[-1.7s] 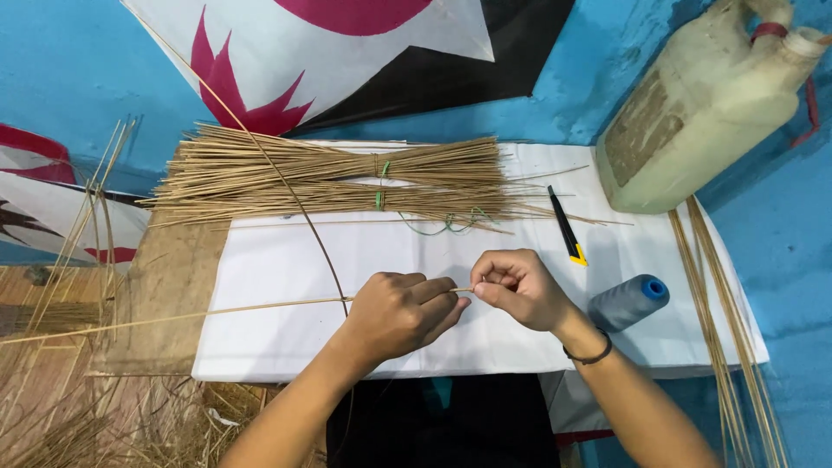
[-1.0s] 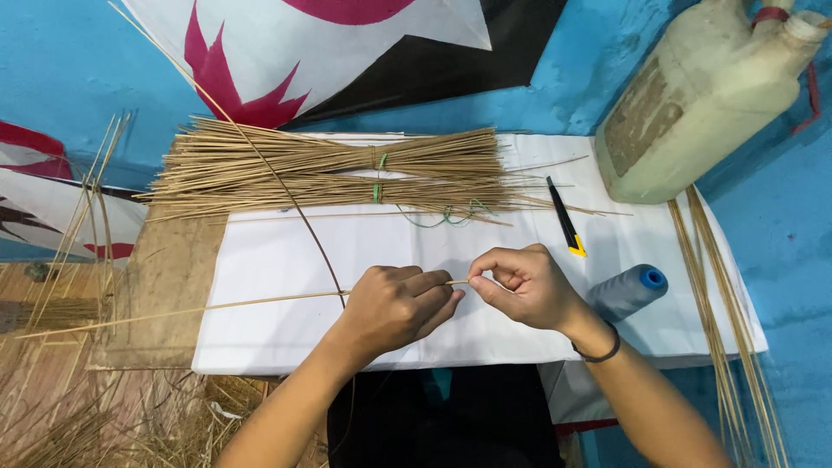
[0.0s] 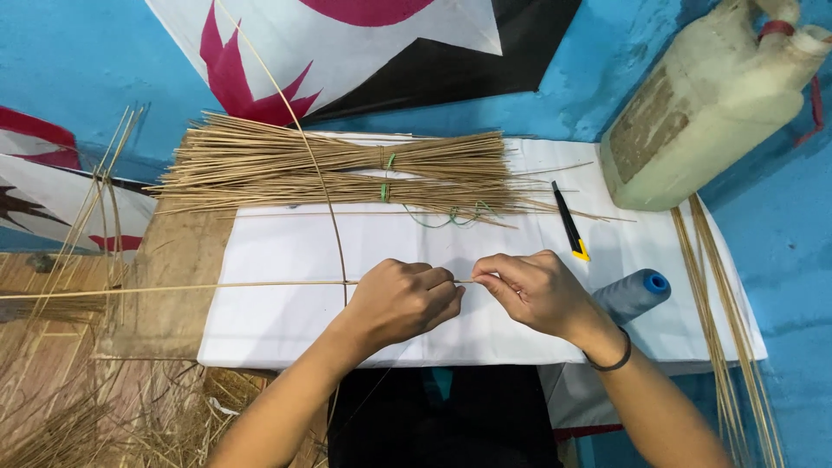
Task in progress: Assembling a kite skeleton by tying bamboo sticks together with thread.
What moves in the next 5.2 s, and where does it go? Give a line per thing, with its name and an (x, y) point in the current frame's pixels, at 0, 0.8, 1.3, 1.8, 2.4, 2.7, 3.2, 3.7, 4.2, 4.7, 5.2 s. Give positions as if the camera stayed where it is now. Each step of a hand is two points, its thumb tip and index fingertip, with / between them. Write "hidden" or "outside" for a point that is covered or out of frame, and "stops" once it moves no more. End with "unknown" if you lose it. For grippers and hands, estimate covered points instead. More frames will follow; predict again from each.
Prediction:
cross-shaped bamboo kite frame: (345, 282) (350, 271) (352, 259) (340, 269) (303, 251) (239, 242) (318, 265) (338, 266) (342, 262) (346, 264) (355, 268)
thin strand of thread: (471, 281) hidden hidden (464, 253) (466, 243) (488, 248) (478, 252) (466, 257) (471, 265) (469, 265) (479, 269)
left hand: (458, 293)/(442, 298) (446, 269)/(450, 260) (437, 241)/(453, 231) (429, 260)/(450, 250) (399, 233)/(419, 222) (336, 202)/(356, 177) (409, 248)/(431, 229) (430, 256)/(454, 247) (437, 260)/(463, 253) (443, 269)/(458, 269) (448, 275)/(469, 274)
right hand: (482, 272)/(467, 270) (500, 241)/(494, 227) (433, 302)/(432, 292) (482, 264)/(489, 229) (492, 273)/(489, 266) (519, 269)/(515, 270) (481, 264)/(485, 220) (472, 264)/(470, 267) (483, 279)/(480, 278) (473, 280)/(470, 286) (485, 266)/(480, 273)

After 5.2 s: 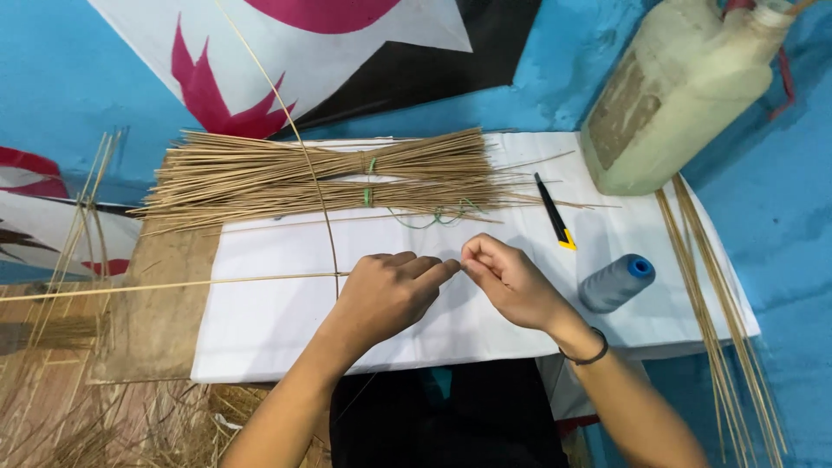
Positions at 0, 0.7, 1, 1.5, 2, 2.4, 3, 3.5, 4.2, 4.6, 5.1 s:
cross-shaped bamboo kite frame: (337, 274) (337, 277) (338, 276) (341, 284) (342, 285) (334, 280) (320, 255) (374, 320) (355, 328) (331, 346) (326, 352)
thin strand of thread: (462, 265) (465, 272) (458, 259) (459, 248) (454, 245) (449, 250) (464, 277) hidden hidden hidden hidden
left hand: (430, 274)/(451, 272) (430, 270)/(458, 262) (427, 268)/(455, 256) (427, 265)/(452, 249) (429, 266)/(449, 251) (418, 259)/(439, 241) (417, 289)/(414, 282) (423, 377)/(404, 372) (404, 413)/(391, 392) (496, 258)/(473, 238) (484, 271)/(483, 288)
right hand: (468, 262)/(464, 270) (483, 283)/(471, 288) (485, 278)/(475, 282) (465, 257)/(460, 245) (460, 258)/(457, 239) (452, 290)/(456, 258) (503, 271)/(488, 269) (478, 253)/(468, 205) (512, 213)/(506, 202) (493, 225)/(484, 219) (546, 247)/(526, 215)

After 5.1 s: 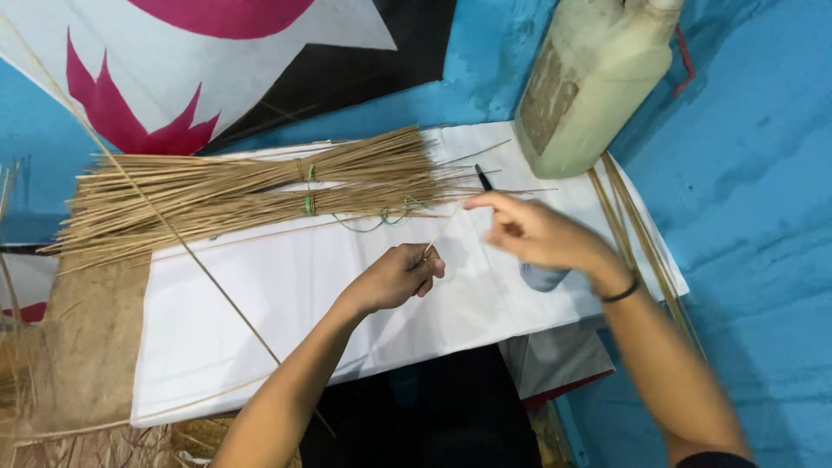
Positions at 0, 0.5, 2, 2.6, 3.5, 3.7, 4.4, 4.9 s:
cross-shaped bamboo kite frame: (283, 368) (247, 371) (240, 379) (304, 383) (266, 380) (285, 388) (263, 380) (174, 396)
thin strand of thread: hidden hidden (387, 223) (391, 190) (372, 188) (381, 193) (395, 197) (401, 243)
left hand: (437, 264)/(439, 281) (392, 258)/(398, 272) (412, 260)/(415, 268) (465, 279)/(467, 265) (429, 270)/(429, 254) (440, 266)/(456, 260) (435, 268)/(448, 256) (376, 302)/(399, 298)
right hand: (491, 234)/(470, 205) (615, 158)/(593, 154) (448, 269)/(439, 260) (476, 246)/(469, 259) (441, 232)/(434, 249) (452, 234)/(445, 251) (459, 242)/(455, 251) (447, 271)/(437, 270)

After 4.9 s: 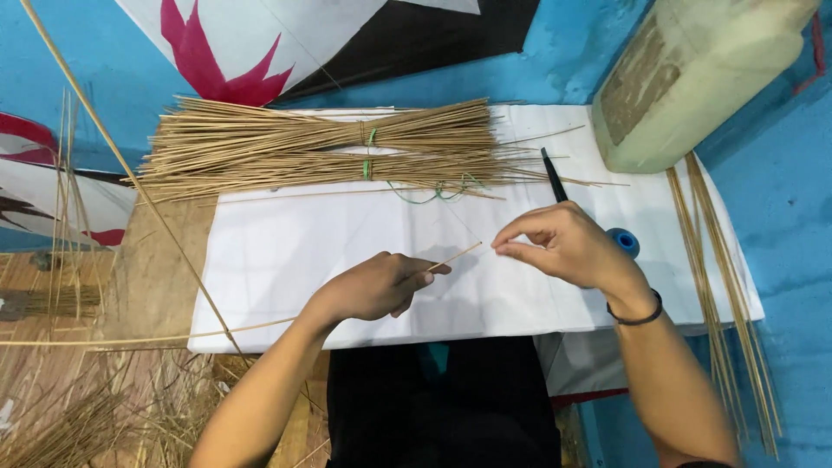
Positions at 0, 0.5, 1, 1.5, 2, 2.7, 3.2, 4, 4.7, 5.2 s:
cross-shaped bamboo kite frame: (227, 331) (233, 313) (230, 319) (233, 319) (224, 320) (244, 315) (235, 276) (257, 288) stops
thin strand of thread: (458, 218) (458, 222) (460, 219) (459, 220) (450, 218) (457, 218) (458, 214) (433, 207) stops
left hand: (423, 274)/(444, 274) (425, 282)/(436, 302) (423, 283)/(445, 282) (424, 281)/(443, 279) (419, 277)/(436, 273) (424, 278)/(440, 274) (407, 242)/(410, 231) (421, 211)/(419, 217) (425, 215)/(425, 216) (416, 211)/(418, 214)
right hand: (501, 254)/(492, 252) (491, 249)/(484, 241) (493, 244)/(488, 237) (488, 242)/(485, 237) (482, 249)/(480, 252) (490, 234)/(489, 239) (476, 225)/(475, 227) (445, 208)/(439, 210) (449, 203)/(449, 203) (459, 198)/(455, 190)

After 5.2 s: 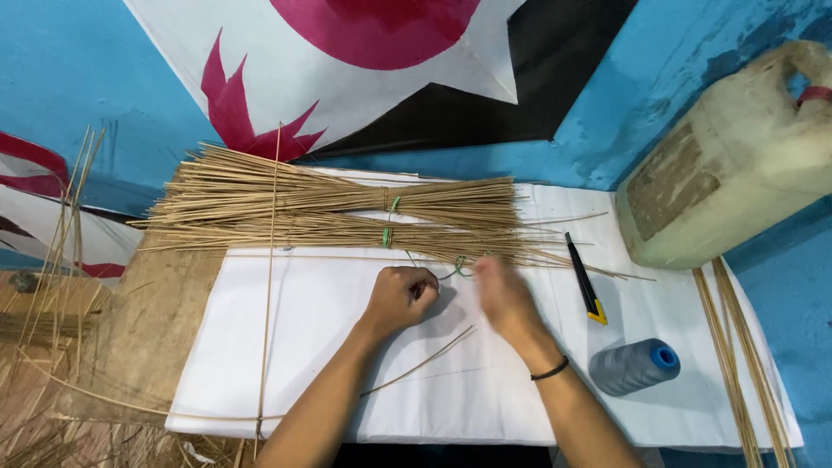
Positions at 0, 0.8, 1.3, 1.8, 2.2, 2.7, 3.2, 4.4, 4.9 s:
cross-shaped bamboo kite frame: (260, 417) (260, 417) (260, 417) (260, 417) (260, 417) (249, 371) (245, 353) (243, 310) (262, 308)
thin strand of thread: (452, 281) (473, 337) (472, 324) (470, 330) (471, 329) (480, 335) (480, 320) (468, 299) (475, 301)
left hand: (436, 288)/(436, 289) (456, 343)/(448, 344) (459, 337)/(454, 340) (458, 338)/(458, 338) (457, 337)/(458, 337) (474, 347)/(475, 351) (466, 307)/(465, 312) (453, 301)/(455, 302) (462, 306)/(464, 306)
right hand: (482, 279)/(478, 270) (482, 359)/(486, 362) (481, 321)/(488, 326) (478, 328)/(480, 334) (477, 328)/(478, 331) (480, 325)/(481, 331) (488, 339)/(488, 338) (482, 309)/(478, 306) (486, 302)/(481, 300)

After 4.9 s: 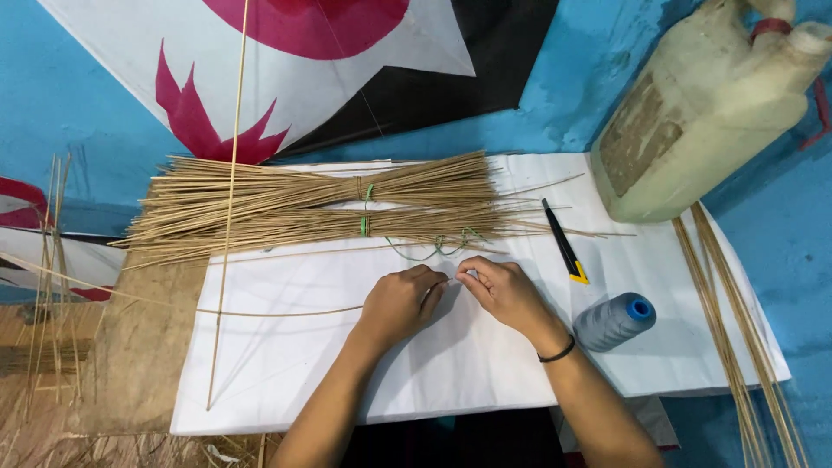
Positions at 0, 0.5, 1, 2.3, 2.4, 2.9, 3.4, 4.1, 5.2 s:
cross-shaped bamboo kite frame: (218, 312) (220, 310) (221, 308) (217, 311) (217, 311) (219, 312) (213, 316) (214, 319) (245, 318)
thin strand of thread: (452, 278) (450, 281) (451, 277) (444, 272) (446, 268) (446, 266) (447, 281) (443, 299) hidden
left hand: (440, 285)/(442, 284) (438, 285)/(440, 284) (438, 288)/(442, 287) (428, 285)/(442, 276) (428, 284)/(443, 274) (427, 284)/(441, 276) (425, 280)/(438, 272) (425, 280)/(434, 272) (214, 303)/(214, 312)
right hand: (464, 277)/(459, 276) (462, 284)/(457, 285) (459, 280)/(453, 278) (455, 280)/(445, 273) (457, 276)/(447, 264) (459, 280)/(447, 258) (448, 297)/(457, 286) (440, 331)/(469, 333) (471, 254)/(469, 268)

